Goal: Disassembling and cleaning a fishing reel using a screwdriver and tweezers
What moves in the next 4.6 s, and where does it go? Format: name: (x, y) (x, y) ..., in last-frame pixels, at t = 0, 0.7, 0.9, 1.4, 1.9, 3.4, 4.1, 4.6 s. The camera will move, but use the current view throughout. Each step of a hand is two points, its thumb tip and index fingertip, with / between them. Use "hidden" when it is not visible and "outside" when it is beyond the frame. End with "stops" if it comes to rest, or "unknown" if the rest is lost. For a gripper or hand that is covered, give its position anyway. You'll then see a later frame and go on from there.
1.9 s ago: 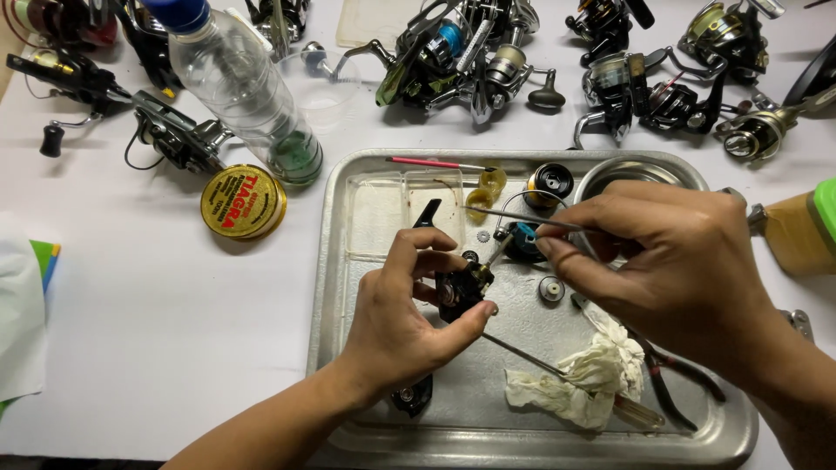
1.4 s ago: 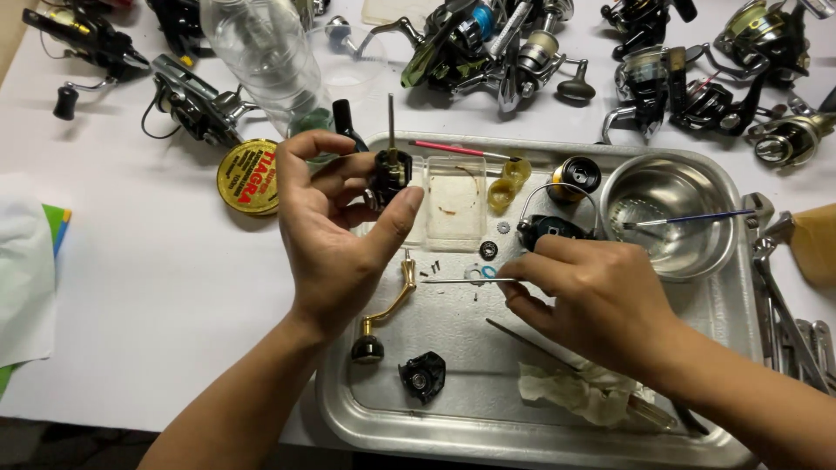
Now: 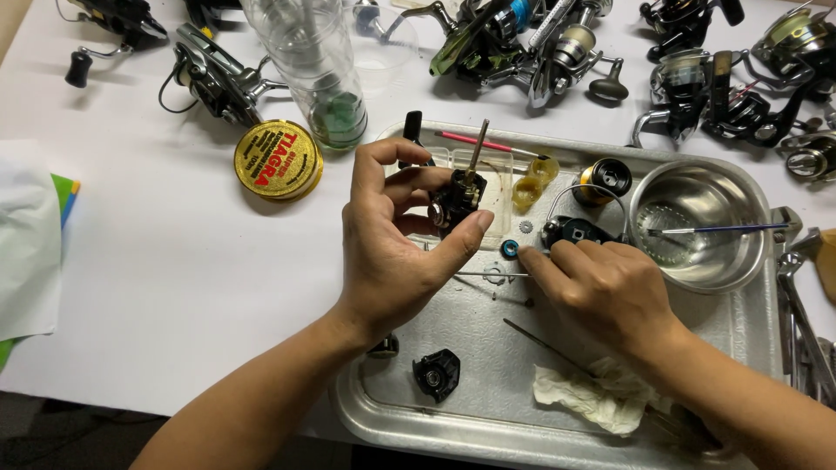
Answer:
black reel body: (456, 202) (489, 222) (501, 233) (516, 257) (519, 260) (523, 259) (533, 278) (544, 288)
red-handled screwdriver: (503, 274) (603, 274) (619, 277) (599, 303) (584, 309) (618, 260) (650, 244) (584, 272)
brass pinion gear assembly: (469, 180) (503, 214) (514, 231) (522, 253) (528, 250) (533, 241) (545, 238) (541, 250)
steel main shaft: (479, 146) (511, 198) (515, 203) (524, 218) (533, 232) (541, 216) (555, 210) (542, 216)
left hand: (486, 219)/(426, 163) (524, 253)/(493, 193) (533, 265)/(513, 212) (547, 297)/(527, 236) (552, 302)/(528, 235) (544, 298)/(519, 232) (513, 252)/(534, 241) (533, 276)/(537, 248)
right hand: (534, 246)/(542, 264) (635, 290)/(626, 276) (663, 293)/(651, 280) (655, 322)/(636, 302) (650, 357)/(632, 303) (673, 295)/(659, 265) (644, 275)/(644, 250) (567, 314)/(576, 296)

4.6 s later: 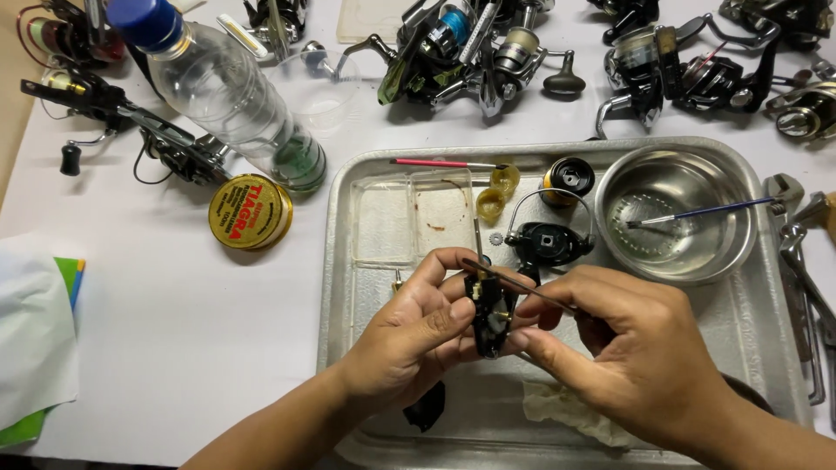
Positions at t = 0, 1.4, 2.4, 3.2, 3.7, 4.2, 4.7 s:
black reel body: (490, 313) (496, 322) (516, 338) (503, 354) (506, 349) (507, 346) (502, 343)
red-handled screwdriver: (529, 291) (534, 304) (584, 276) (556, 286) (571, 277) (585, 261) (608, 250)
brass pinion gear assembly: (482, 274) (491, 292) (524, 326) (527, 345) (533, 335) (542, 324) (555, 311)
steel main shaft: (478, 240) (487, 256) (537, 300) (562, 323) (568, 313) (569, 303) (529, 330)
silver drive gear with axle: (498, 320) (514, 329) hidden hidden hidden hidden hidden
left hand: (473, 304)/(483, 271) (484, 326)/(487, 282) (512, 363)/(518, 316) (524, 385)/(523, 331) (523, 381)/(521, 331) (522, 380)/(520, 328) (516, 372)/(514, 324)
right hand: (515, 338)/(524, 317) (523, 336)/(531, 332) (550, 325)/(544, 308) (543, 339)/(538, 335) (551, 332)/(542, 324) (560, 317)/(549, 310) (576, 305)/(565, 296)

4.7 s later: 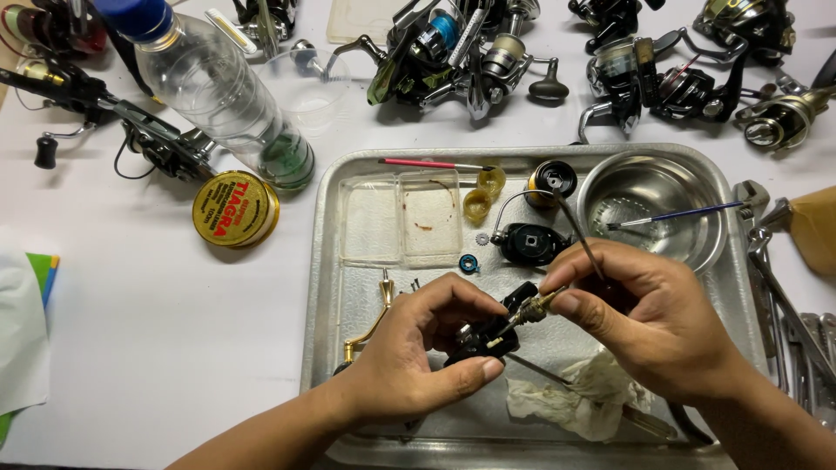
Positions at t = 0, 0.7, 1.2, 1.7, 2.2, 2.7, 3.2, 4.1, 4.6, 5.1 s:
black reel body: (485, 338) (477, 328) (445, 270) (395, 260) (395, 303) (404, 308) (415, 300) stops
red-handled screwdriver: (587, 248) (669, 201) (714, 176) (635, 205) (581, 241) (567, 242) (569, 246) (550, 256) (537, 290) (515, 283)
brass pinion gear assembly: (536, 307) (592, 268) (621, 243) (574, 270) (543, 299) (536, 305) (535, 305) (525, 316) (514, 336) (513, 296)
steel main shaft: (511, 325) (522, 297) (453, 227) (373, 198) (367, 269) (377, 268) (394, 353) stops
silver drive gear with axle: hidden hidden hidden (396, 259) (397, 310) stops
left hand: (498, 366)/(497, 319) (492, 358)/(493, 308) (430, 278)/(440, 246) (377, 256)/(374, 225) (380, 313)/(356, 273) (380, 319)/(359, 273) (370, 318)/(344, 273) (496, 313)/(501, 289) (495, 353)/(492, 289) (421, 277)/(423, 248)
right hand: (556, 301)/(546, 293) (619, 259)/(617, 255) (651, 235)/(648, 225) (600, 264)/(587, 262) (561, 294)/(549, 289) (553, 297)/(543, 293) (551, 297)/(541, 294) (540, 308)/(530, 303) (529, 330)/(521, 325) (520, 297)/(523, 287)

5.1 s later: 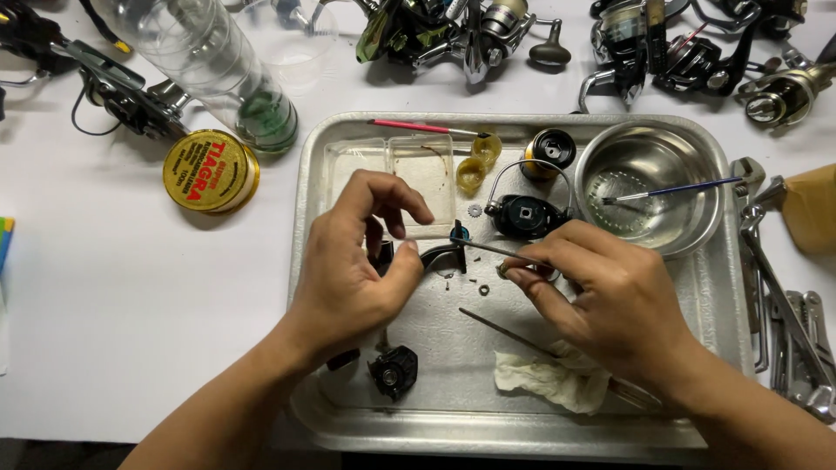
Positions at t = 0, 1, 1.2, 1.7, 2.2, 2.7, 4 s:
black reel body: (425, 256) (425, 256) (425, 256) (425, 256) (425, 256) (387, 272) (389, 276)
red-handled screwdriver: (509, 255) (498, 257) (499, 257) (503, 255) (490, 302) (477, 350) hidden
steel main shaft: (384, 337) (384, 337) (384, 337) (384, 337) (384, 337) (384, 337) (382, 317)
left hand: (412, 245)/(415, 214) (372, 219)/(366, 175) (380, 218)/(368, 182) (387, 215)/(373, 186) (359, 215)/(376, 198) (339, 272)/(388, 247) (369, 267)/(371, 263)
right hand: (514, 270)/(518, 259) (526, 265)/(527, 249) (524, 261)/(520, 245) (519, 261)/(523, 242) (549, 293)/(542, 285) (507, 356)/(512, 341) (381, 276)/(388, 271)

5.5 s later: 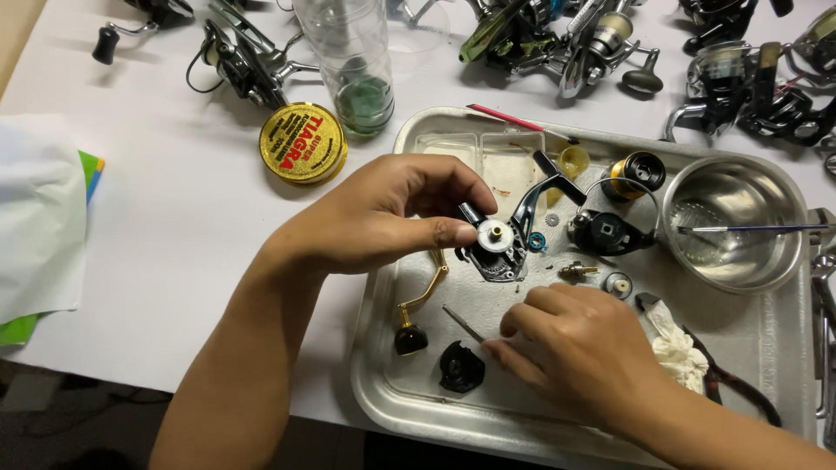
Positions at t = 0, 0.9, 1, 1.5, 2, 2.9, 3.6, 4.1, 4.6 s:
black reel body: (499, 245) (545, 306) (546, 307) (555, 288) (559, 283) (566, 300) (572, 326) (569, 324) (548, 287)
red-handled screwdriver: (473, 333) (604, 376) stops
silver drive gear with axle: (494, 235) (543, 291) (543, 293) (556, 298) (558, 293) (565, 293) (587, 332) (595, 339) (617, 301)
left hand: (474, 237)/(492, 214) (521, 285)/(544, 272) (521, 287)/(543, 273) (537, 261)/(529, 273) (542, 254)/(520, 275) (575, 354)/(570, 270) (567, 368)/(600, 293) (572, 365)/(599, 298) (548, 329)/(567, 258)
right hand: (487, 339)/(519, 336) (563, 305)/(563, 283) (568, 307)/(561, 287) (567, 311)/(558, 266) (566, 310)/(554, 281) (573, 323)/(582, 295) (566, 346)/(592, 315) (599, 328)/(610, 335) (618, 289)/(634, 293)

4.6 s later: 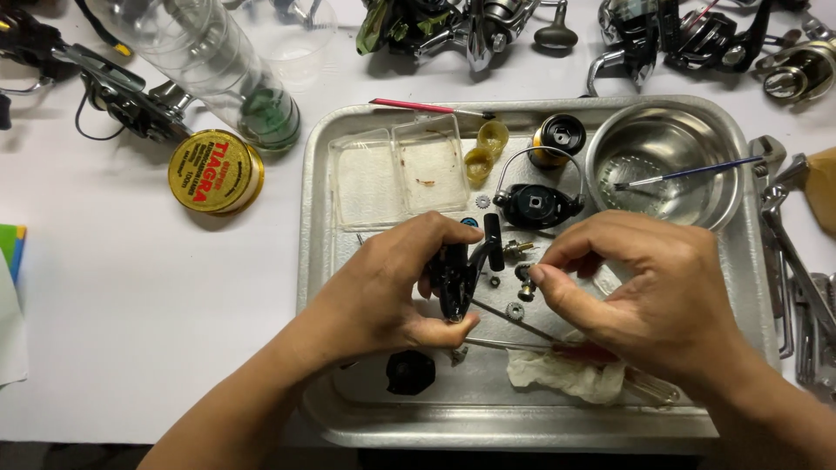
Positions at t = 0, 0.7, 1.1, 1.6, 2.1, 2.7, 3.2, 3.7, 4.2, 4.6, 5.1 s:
black reel body: (456, 278) (444, 288) (434, 316) (430, 328) (420, 320) (415, 314) (418, 320) stops
silver drive gear with axle: (526, 281) (549, 288) (546, 292) (538, 292) (536, 293) (536, 287) (529, 283) (520, 282) (518, 282) (522, 286) (533, 283)
left hand: (472, 319)/(475, 244) (436, 346)/(457, 250) (421, 373)/(454, 290) (416, 382)/(459, 306) (402, 366)/(444, 293) (389, 360)/(441, 278) (451, 269)/(465, 249) (434, 259)/(462, 258) (382, 222)/(422, 217) (330, 189)/(367, 165) (343, 195)/(382, 181)
right hand: (529, 268)/(546, 268) (557, 279)/(564, 279) (551, 284)/(558, 289) (546, 286)/(554, 290) (546, 288)/(553, 290) (546, 282)/(556, 280) (537, 274)/(551, 276) (528, 271)/(542, 269) (519, 277)/(552, 281) (529, 286)/(549, 280) (507, 337)/(527, 325)

